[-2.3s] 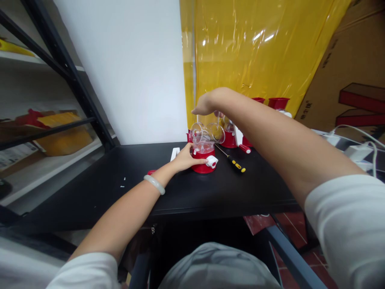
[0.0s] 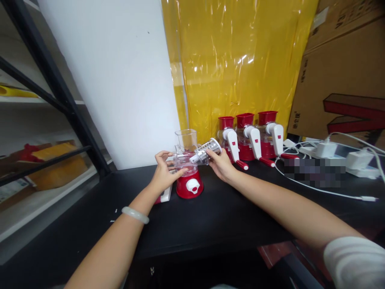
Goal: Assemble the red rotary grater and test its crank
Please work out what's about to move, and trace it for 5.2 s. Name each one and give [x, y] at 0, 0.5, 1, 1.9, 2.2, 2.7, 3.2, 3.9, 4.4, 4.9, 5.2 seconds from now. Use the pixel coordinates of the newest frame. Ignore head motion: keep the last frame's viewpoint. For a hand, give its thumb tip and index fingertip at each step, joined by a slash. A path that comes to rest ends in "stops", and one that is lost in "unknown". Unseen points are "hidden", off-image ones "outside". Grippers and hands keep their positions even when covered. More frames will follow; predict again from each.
red grater base with clear housing: [188, 168] [190, 167] [190, 168] [192, 168] [192, 169] [192, 169] [193, 169] [195, 165] stops
metal grating drum: [206, 152] [199, 156] [197, 154] [195, 156] [192, 156] [191, 156] [192, 155] [195, 153] stops
white crank handle with red grip: [166, 194] [166, 194] [166, 194] [166, 194] [166, 194] [166, 194] [166, 194] [166, 181] [172, 159] [175, 159] [177, 160]
left hand: [186, 170]/[170, 156] [188, 179]/[174, 154] [190, 179]/[176, 152] [191, 179]/[177, 152] [184, 168]/[174, 149] [172, 157]/[172, 154] [169, 164]/[171, 154] [171, 175]/[170, 171] [175, 162]/[170, 149] [176, 162]/[173, 149] [177, 160]/[174, 152]
right hand: [207, 149]/[213, 148] [209, 150]/[202, 153] [207, 152]/[205, 159] [208, 149]/[203, 154] [203, 160]/[199, 151] [201, 166]/[197, 154] [199, 166]/[198, 161] [200, 163]/[202, 158] stops

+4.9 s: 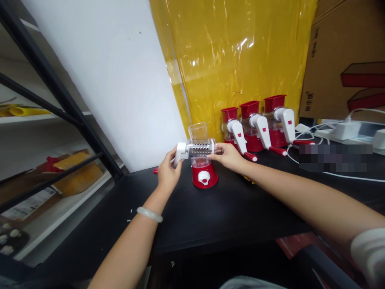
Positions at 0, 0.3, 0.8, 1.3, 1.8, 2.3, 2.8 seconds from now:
white crank handle with red grip: [178, 157] [179, 157] [180, 157] [184, 159] [183, 156] [184, 164] hidden
left hand: [183, 160]/[177, 147] [183, 157]/[179, 150] [183, 157]/[181, 151] [184, 157]/[182, 152] [189, 166]/[181, 149] [178, 185]/[172, 184] unknown
right hand: [206, 158]/[209, 154] [206, 158]/[208, 154] [207, 158]/[208, 153] [206, 159]/[209, 154] [207, 155]/[209, 151] [209, 154]/[210, 146] [209, 154]/[210, 149]

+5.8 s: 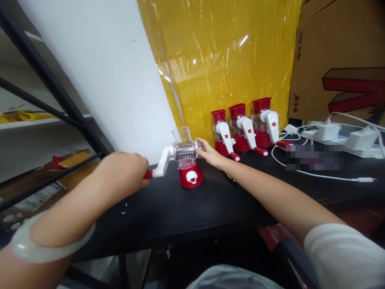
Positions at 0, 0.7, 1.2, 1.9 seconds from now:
white crank handle with red grip: hidden [165, 149] [166, 167] [161, 138]

